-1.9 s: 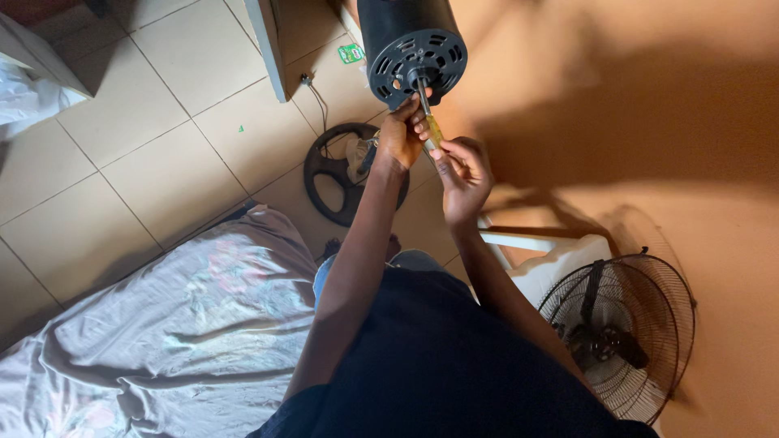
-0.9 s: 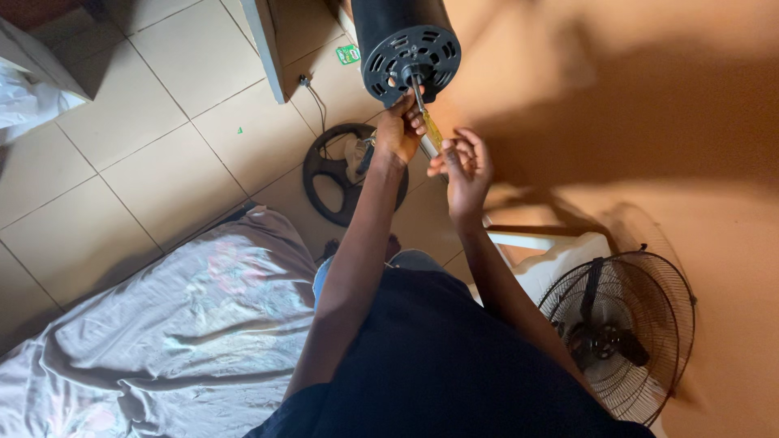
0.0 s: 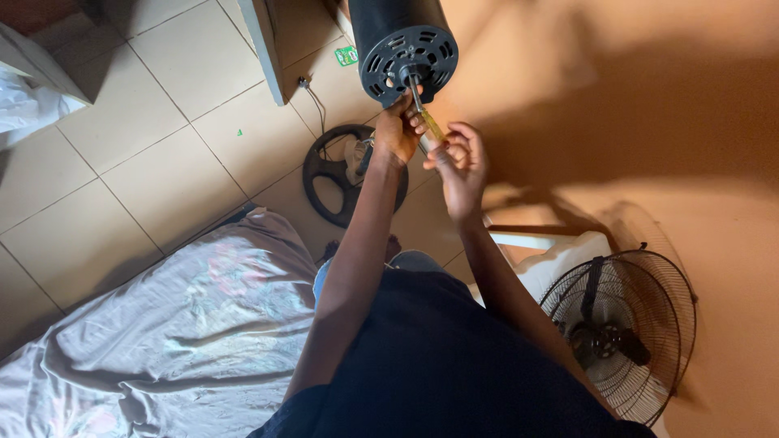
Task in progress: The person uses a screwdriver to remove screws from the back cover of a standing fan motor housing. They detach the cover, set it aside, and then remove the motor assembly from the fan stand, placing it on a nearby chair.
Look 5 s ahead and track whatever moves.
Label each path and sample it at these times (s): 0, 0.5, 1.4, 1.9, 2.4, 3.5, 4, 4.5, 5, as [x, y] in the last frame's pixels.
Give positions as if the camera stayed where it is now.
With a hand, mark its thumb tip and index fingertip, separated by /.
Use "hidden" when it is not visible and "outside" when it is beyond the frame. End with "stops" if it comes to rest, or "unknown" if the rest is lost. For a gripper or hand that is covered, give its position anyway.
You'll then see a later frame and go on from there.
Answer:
yellow-handled screwdriver: [431, 125] [435, 123] [440, 127] [445, 131] [446, 135] [406, 144] [411, 124] stops
black fan motor on stand: [398, 22] [396, 23] [396, 24] [393, 27] [389, 28] [399, 34] [403, 38] stops
left hand: [405, 90]/[419, 88] [403, 90]/[416, 89] [402, 90]/[418, 88] [392, 96]/[415, 99] [389, 100]/[394, 116] [393, 125]/[407, 137] [392, 103]/[377, 100] [392, 96]/[387, 104] [393, 100]/[385, 105]
right hand: [438, 150]/[449, 129] [443, 145]/[449, 133] [453, 147]/[456, 136] [460, 150]/[464, 140] [464, 149]/[468, 141] [411, 160]/[401, 160] [410, 138]/[407, 140] [407, 136]/[413, 134] [421, 123]/[405, 138]

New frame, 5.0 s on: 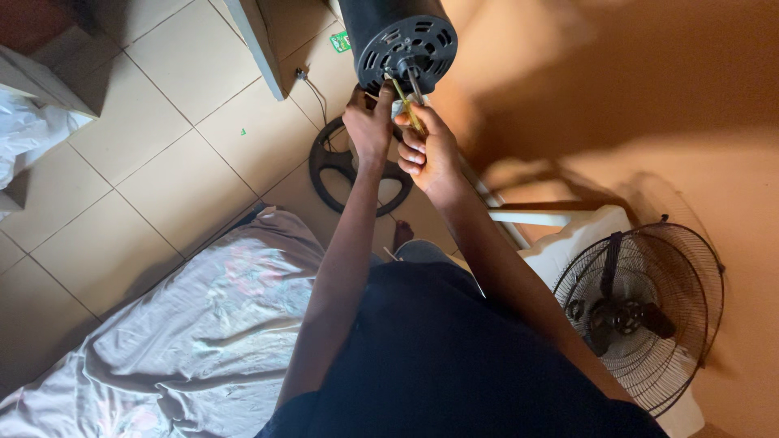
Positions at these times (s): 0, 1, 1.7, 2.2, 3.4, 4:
left hand: [385, 83]/[379, 89] [388, 88]/[382, 104] [386, 79]/[400, 87] [378, 74]/[395, 82] [376, 70]/[395, 79] [377, 68]/[394, 71]
right hand: [416, 105]/[401, 123] [414, 112]/[399, 113] [423, 119]/[407, 140] [415, 126]/[412, 142] [408, 129]/[408, 118] [409, 127]/[413, 107]

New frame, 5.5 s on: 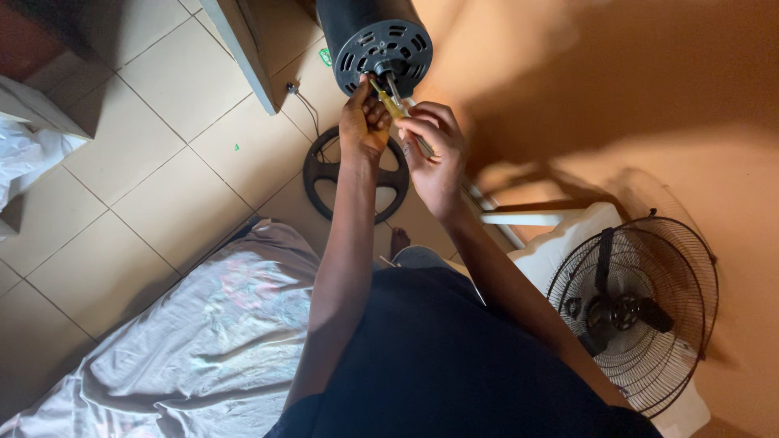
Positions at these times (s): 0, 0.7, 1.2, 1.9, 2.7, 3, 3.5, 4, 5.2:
yellow-handled screwdriver: [389, 105] [385, 106] [384, 107] [384, 107] [384, 104] [386, 103] [374, 116] [380, 112] [379, 111]
left hand: [361, 77]/[368, 83] [360, 74]/[366, 84] [360, 74]/[364, 87] [358, 73]/[362, 94] [353, 73]/[356, 95] [354, 76]/[357, 98] [361, 80]/[373, 91] [356, 73]/[364, 82] [358, 78]/[364, 90]
right hand: [400, 129]/[399, 117] [390, 136]/[390, 122] [386, 137]/[386, 122] [394, 136]/[397, 120] [396, 130]/[393, 120] [395, 126]/[399, 110] [370, 145]/[380, 126] [382, 135]/[395, 128] [383, 137]/[384, 124]

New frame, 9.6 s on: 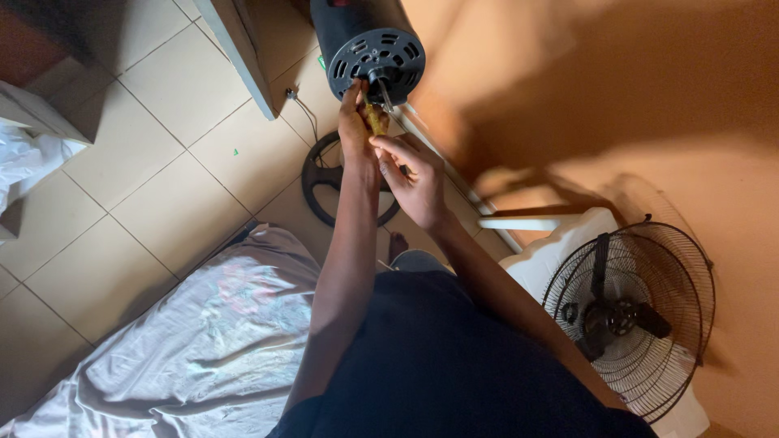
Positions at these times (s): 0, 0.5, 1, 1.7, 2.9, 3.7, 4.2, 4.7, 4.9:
yellow-handled screwdriver: [374, 120] [376, 117] [376, 117] [373, 128] [426, 153] [439, 224] [513, 372] [540, 418] [550, 435]
round black vented motor cover: [376, 64] [376, 64] [376, 64] [376, 64] [382, 85] [387, 142] [440, 296] [486, 283] [514, 290]
black fan motor on stand: [362, 24] [363, 25] [362, 25] [360, 29] [370, 151] stops
left hand: [354, 78]/[366, 87] [357, 82]/[363, 95] [354, 83]/[364, 85] [342, 85]/[352, 101] [331, 108]/[337, 112] [349, 153]/[356, 150] [418, 279]/[423, 272] [462, 271]/[467, 262] [495, 275]/[502, 258]
right hand: [379, 155]/[373, 136] [381, 144]/[381, 134] [382, 145]/[383, 129] [383, 149]/[387, 138] [425, 100]/[426, 85] [421, 174]/[421, 163] [509, 320]/[503, 304] [541, 378]/[536, 383] [568, 417]/[558, 418]

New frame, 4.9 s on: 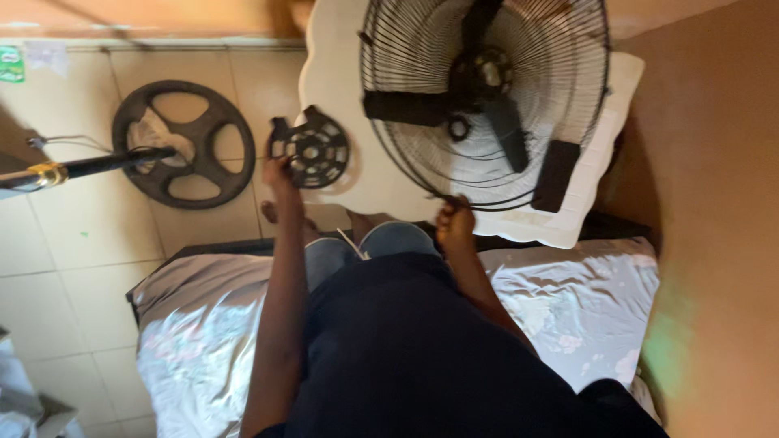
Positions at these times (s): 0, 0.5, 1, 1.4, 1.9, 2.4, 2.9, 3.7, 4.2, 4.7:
yellow-handled screwdriver: [441, 236] [495, 227] [461, 245] [450, 245] [447, 247] [401, 213] [274, 245] [134, 239] [45, 157] outside
round black vented motor cover: [309, 151] [340, 136] [336, 124] stops
black fan motor on stand: [67, 170] [67, 170] [67, 170] [67, 170] [67, 170] [67, 170] [67, 170] outside outside outside
left hand: [280, 158]/[268, 135] [309, 123]/[295, 123] [334, 121]/[338, 112] [329, 118]/[339, 112] [341, 124]/[347, 119] [317, 174]/[324, 168] [109, 226]/[117, 214] outside outside outside
right hand: [461, 191]/[452, 203] [516, 184]/[497, 194] [458, 197]/[445, 212] [428, 198]/[424, 212] [426, 198]/[423, 211] [387, 176]/[376, 189] [230, 228]/[217, 225] [72, 207]/[69, 207] outside outside

